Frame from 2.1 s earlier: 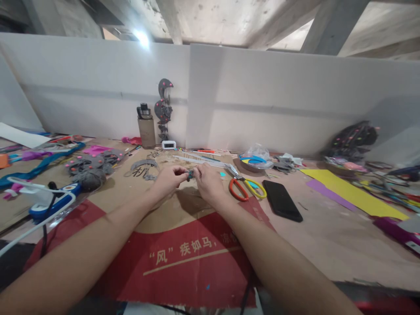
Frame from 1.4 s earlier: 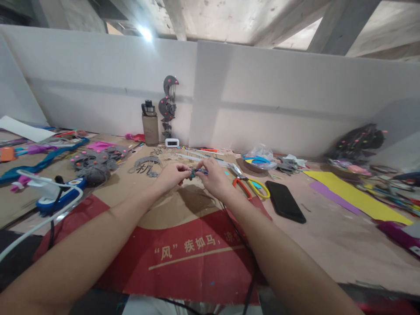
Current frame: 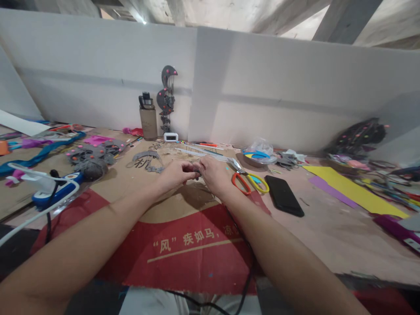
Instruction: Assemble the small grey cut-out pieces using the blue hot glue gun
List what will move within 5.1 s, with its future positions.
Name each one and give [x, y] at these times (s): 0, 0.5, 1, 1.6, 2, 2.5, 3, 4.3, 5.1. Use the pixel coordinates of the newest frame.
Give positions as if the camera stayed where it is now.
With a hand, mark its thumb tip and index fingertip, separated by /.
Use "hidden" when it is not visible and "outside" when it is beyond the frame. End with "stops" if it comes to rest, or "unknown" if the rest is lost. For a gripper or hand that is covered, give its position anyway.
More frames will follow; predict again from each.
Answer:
small teal cut-out wrapped in grey yarn: [198, 174] [197, 174] [193, 167] stops
left hand: [198, 176]/[200, 175] [195, 176]/[201, 174] [193, 166]/[190, 167] [197, 166]/[197, 166] [199, 166]/[200, 166] [196, 166]/[197, 167] [194, 167]/[198, 168] [192, 160]/[192, 163] [194, 163]/[194, 166]

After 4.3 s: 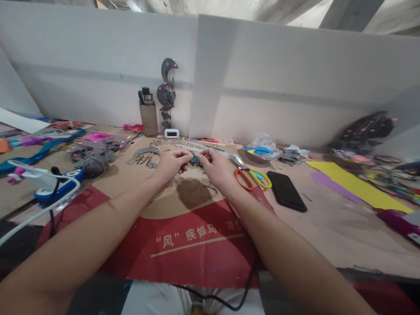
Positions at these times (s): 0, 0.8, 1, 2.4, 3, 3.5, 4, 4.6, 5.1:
small teal cut-out wrapped in grey yarn: [196, 160] [195, 162] [196, 161] [196, 159] [186, 153] [157, 140] [149, 138] [138, 136] [135, 139]
left hand: [194, 155]/[193, 159] [195, 159]/[195, 161] [196, 159]/[197, 160] [198, 160]/[195, 159] [187, 150]/[184, 153] [156, 139]/[153, 140] unknown
right hand: [199, 155]/[199, 159] [197, 157]/[198, 161] [201, 158]/[199, 156] [200, 158]/[200, 166] [195, 159]/[195, 165] [202, 150]/[199, 158] [227, 140]/[225, 148] [235, 167]/[232, 180] [270, 169]/[266, 184]

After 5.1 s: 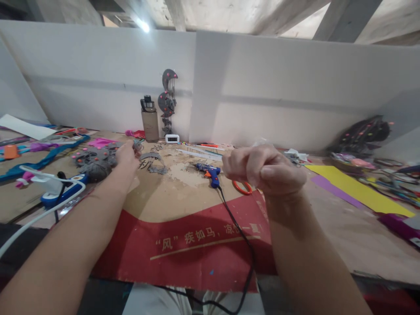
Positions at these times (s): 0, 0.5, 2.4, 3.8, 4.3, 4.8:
small teal cut-out wrapped in grey yarn: [137, 144] [173, 142] [148, 137] hidden [152, 143] [139, 132]
left hand: [137, 141]/[133, 142] [171, 141]/[169, 141] [147, 136]/[144, 138] unknown
right hand: [259, 173]/[257, 187] [179, 186]/[188, 195] [185, 185]/[184, 189] [166, 237]/[179, 234] [187, 173]/[187, 177] [209, 177]/[216, 174]

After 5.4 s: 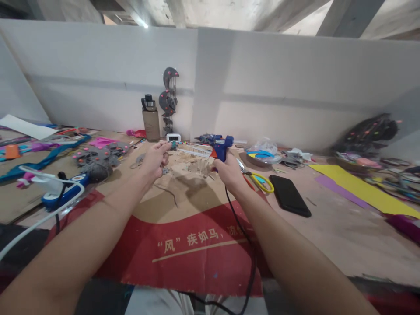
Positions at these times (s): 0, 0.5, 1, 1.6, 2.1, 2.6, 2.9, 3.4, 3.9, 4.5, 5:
blue hot glue gun: [219, 144] [204, 149] [203, 150] [202, 150] [202, 150] [202, 151] [203, 150] [203, 150] [204, 151] [208, 150] [213, 150]
right hand: [215, 160]/[214, 153] [201, 164]/[199, 156] [201, 164]/[199, 155] [200, 165]/[198, 157] [200, 165]/[199, 156] [199, 165]/[198, 155] [200, 165]/[199, 153] [201, 165]/[199, 153] [201, 165]/[200, 154] [205, 162]/[205, 157] [208, 160]/[208, 155]

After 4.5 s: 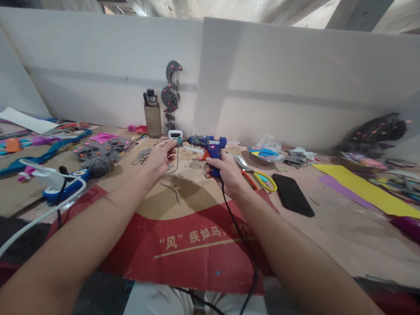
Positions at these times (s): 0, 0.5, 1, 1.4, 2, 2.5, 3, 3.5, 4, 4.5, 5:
small teal cut-out wrapped in grey yarn: [180, 140] [180, 141] [182, 142] [196, 151] [197, 153] [199, 153] [198, 155] [199, 155] [199, 157] [203, 159] [199, 161]
blue hot glue gun: [212, 146] [217, 146] [210, 169] [223, 168] stops
left hand: [179, 141]/[175, 142] [179, 141]/[175, 142] [181, 142]/[178, 141] [195, 152]/[193, 150] [197, 152]/[194, 152] [198, 154]/[195, 153] [198, 154]/[195, 154] [199, 155]/[197, 154] [200, 159]/[196, 157] [202, 158]/[201, 159] [200, 162]/[199, 162]
right hand: [208, 159]/[208, 154] [211, 156]/[211, 152] [211, 167]/[220, 169] [192, 161]/[202, 150] [200, 154]/[203, 154] [201, 155]/[202, 156] [202, 156]/[203, 156] [202, 156]/[204, 157] [201, 159]/[202, 161] [207, 158]/[209, 162] [201, 162]/[203, 164]

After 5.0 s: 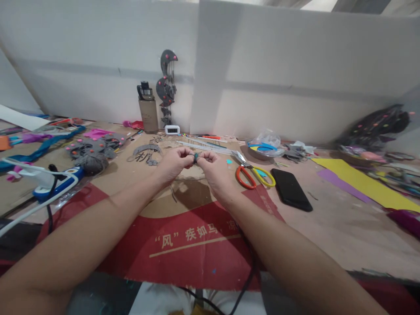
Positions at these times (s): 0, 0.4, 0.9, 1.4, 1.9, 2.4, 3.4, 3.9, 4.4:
small teal cut-out wrapped in grey yarn: [196, 157] [199, 157] [198, 158] [201, 156] [201, 156] [199, 156] [189, 153] [169, 138] [174, 140]
blue hot glue gun: [220, 165] [220, 165] [220, 165] [220, 165] [220, 165] [220, 165] [220, 165] [220, 165] [218, 148]
left hand: [196, 159]/[195, 159] [198, 158]/[198, 156] [196, 155]/[198, 158] [180, 151]/[176, 156] [185, 154]/[186, 155] [193, 153]/[196, 154] [189, 152]/[187, 153] [170, 136]/[167, 138] [175, 139]/[172, 141]
right hand: [197, 159]/[200, 160] [201, 158]/[204, 161] [201, 158]/[203, 161] [204, 155]/[207, 158] [205, 156]/[208, 160] [203, 156]/[205, 159] [194, 159]/[196, 154] [212, 152]/[215, 160] [214, 159]/[215, 158]

